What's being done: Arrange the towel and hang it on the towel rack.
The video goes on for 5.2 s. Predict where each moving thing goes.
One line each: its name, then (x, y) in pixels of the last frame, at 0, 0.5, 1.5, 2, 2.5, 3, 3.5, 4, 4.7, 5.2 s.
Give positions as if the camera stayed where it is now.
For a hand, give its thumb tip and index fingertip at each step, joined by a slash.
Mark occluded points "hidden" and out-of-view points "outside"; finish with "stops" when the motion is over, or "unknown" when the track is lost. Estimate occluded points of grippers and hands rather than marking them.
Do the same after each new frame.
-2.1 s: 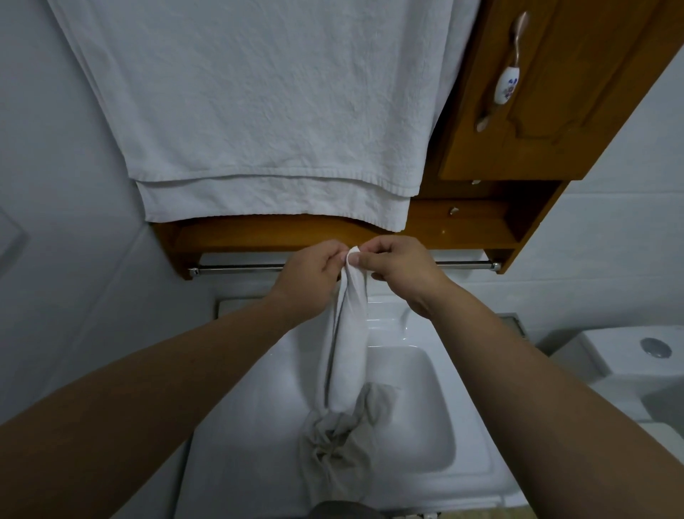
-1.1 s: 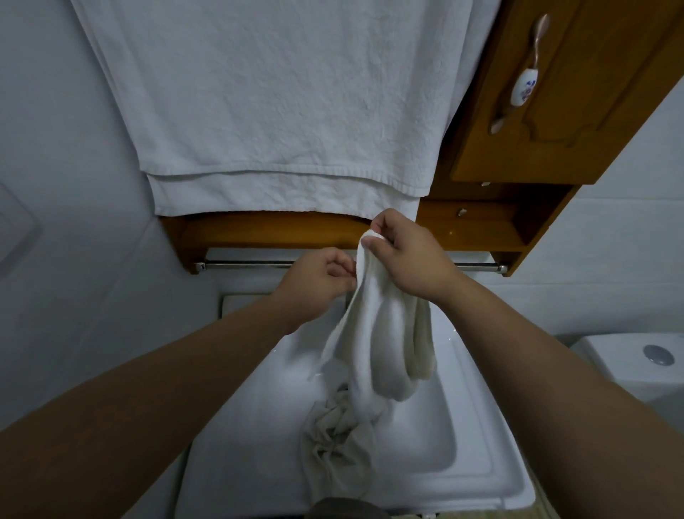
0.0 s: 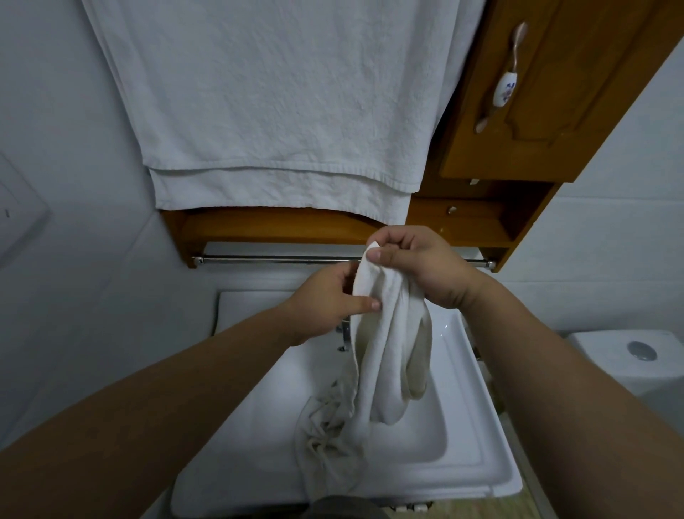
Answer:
white hand towel: (389, 334) (390, 320) (419, 295) (417, 300) (415, 283) (406, 282) (390, 283) (379, 288) (377, 295) (370, 330)
left hand: (380, 301)/(384, 279) (373, 289)/(376, 290) (387, 363)/(374, 376) (371, 336)/(370, 334) (385, 329)/(377, 330) (374, 301)/(365, 325) (345, 296)/(340, 299) (322, 295)/(335, 283) (311, 307)/(320, 311) (339, 310)/(330, 287)
right hand: (368, 253)/(365, 255) (408, 231)/(401, 235) (473, 178)/(463, 188) (447, 178)/(436, 185) (445, 173)/(432, 178) (436, 173)/(426, 181) (444, 180)/(436, 185) (446, 200)/(439, 200) (388, 201)/(386, 204) (354, 221)/(356, 225)

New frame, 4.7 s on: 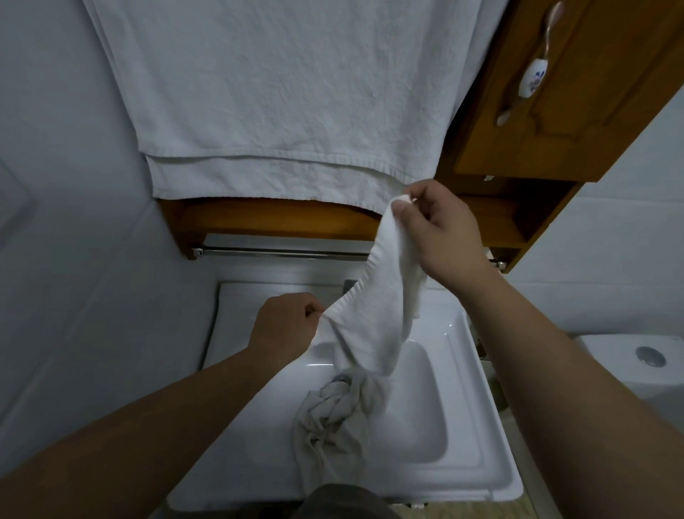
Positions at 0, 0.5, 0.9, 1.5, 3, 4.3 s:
white hand towel: (383, 297) (375, 336) (361, 343) (393, 344) (444, 315) (425, 299)
left hand: (313, 306)/(322, 310) (342, 311)/(333, 286) (358, 294)/(361, 270) (376, 286)/(356, 233) (412, 446)/(385, 443) (348, 324)/(353, 326)
right hand: (398, 199)/(397, 202) (362, 220)/(364, 224) (359, 240)/(356, 240) (387, 249)/(379, 248) (506, 163)/(493, 168) (504, 163)/(492, 165)

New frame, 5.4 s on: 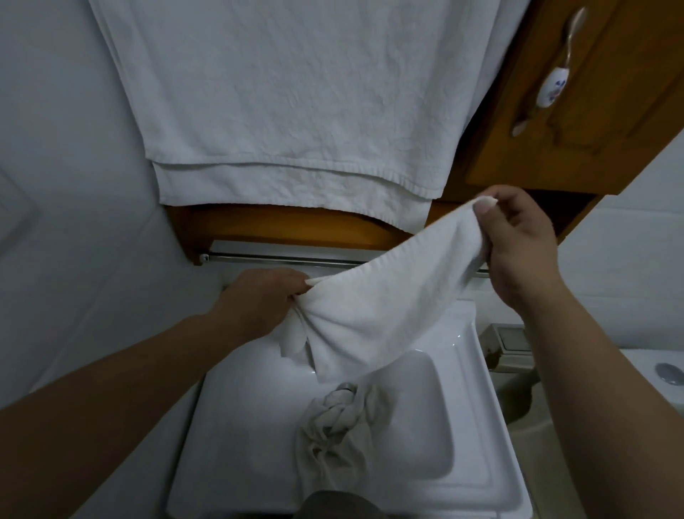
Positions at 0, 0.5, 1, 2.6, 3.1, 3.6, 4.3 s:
white hand towel: (387, 300) (411, 313) (416, 339) (435, 304) (434, 265) (430, 282) (396, 276)
left hand: (289, 298)/(302, 293) (313, 369)/(336, 364) (343, 307)/(353, 290) (426, 306)/(411, 279) (405, 285)/(396, 277) (368, 280)/(368, 278) (412, 302)/(387, 286)
right hand: (480, 201)/(475, 200) (410, 205)/(404, 200) (477, 219)/(464, 215) (473, 155)/(462, 145) (494, 124)/(483, 117) (498, 131)/(484, 137) (388, 159)/(382, 144)

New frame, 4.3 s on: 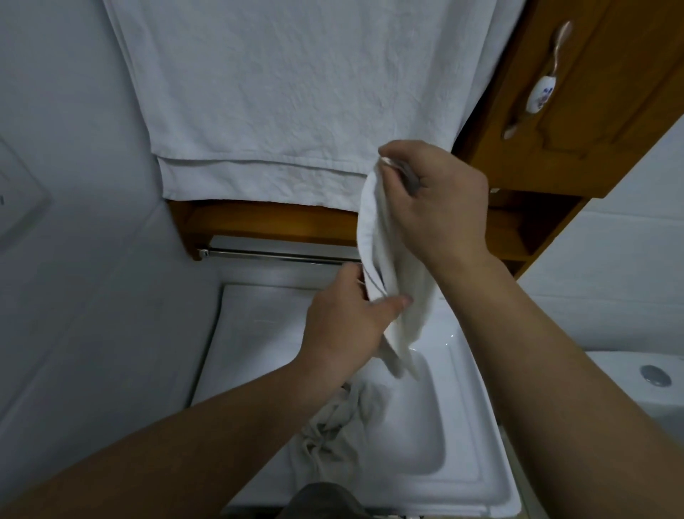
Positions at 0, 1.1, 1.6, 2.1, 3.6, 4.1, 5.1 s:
white hand towel: (393, 268) (412, 273) (419, 293) (433, 306) (346, 364) (347, 359) (342, 335)
left hand: (408, 293)/(384, 278) (377, 275)/(382, 306) (374, 310)/(373, 318) (348, 316)/(350, 313) (344, 297)/(357, 305) (339, 276)/(350, 278) (326, 259)/(334, 255)
right hand: (388, 156)/(382, 142) (427, 149)/(426, 139) (454, 145)/(450, 137) (519, 148)/(507, 144) (352, 315)/(345, 301) (374, 296)/(369, 293) (370, 284)/(359, 281)

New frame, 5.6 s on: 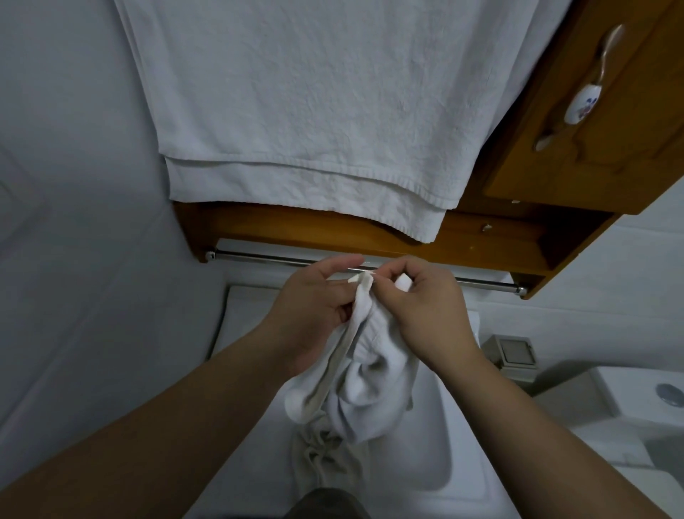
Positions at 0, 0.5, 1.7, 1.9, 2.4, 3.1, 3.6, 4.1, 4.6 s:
white hand towel: (361, 362) (370, 353) (368, 347) (388, 338) (359, 343) (331, 320) (349, 329) (358, 332) (350, 338)
left hand: (363, 285)/(366, 260) (358, 290)/(365, 264) (267, 253)/(285, 247) (270, 264)/(286, 262) (252, 248)/(268, 249) (228, 222)/(242, 223) (239, 241)/(255, 235) (333, 254)/(336, 239) (360, 262)/(361, 229)
right hand: (373, 273)/(373, 281) (370, 280)/(377, 287) (510, 253)/(479, 277) (528, 258)/(500, 286) (456, 318)/(451, 321) (441, 341)/(428, 321) (455, 299)/(451, 300) (406, 274)/(402, 269) (378, 291)/(367, 262)

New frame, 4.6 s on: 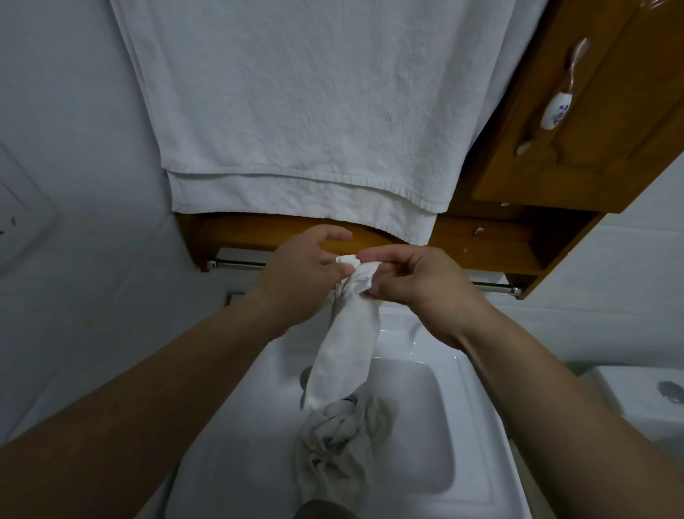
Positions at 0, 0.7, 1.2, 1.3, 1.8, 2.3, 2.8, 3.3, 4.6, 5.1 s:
white hand towel: (345, 337) (342, 354) (344, 347) (347, 348) (341, 366) (336, 361) (337, 375) (340, 365) (406, 347) (402, 348)
left hand: (353, 264)/(353, 233) (353, 268)/(359, 248) (357, 278)/(369, 253) (362, 278)/(371, 254) (342, 284)/(358, 281) (335, 292)/(349, 289) (351, 300)/(360, 296) (359, 305)/(365, 301) (373, 286)/(375, 275) (376, 286)/(374, 278)
right hand: (371, 292)/(359, 264) (356, 268)/(350, 261) (357, 290)/(367, 283) (360, 290)/(368, 285) (352, 298)/(355, 286) (350, 300)/(353, 298) (356, 308)/(362, 305) (349, 302)/(345, 290) (414, 280)/(410, 273) (445, 290)/(447, 287)

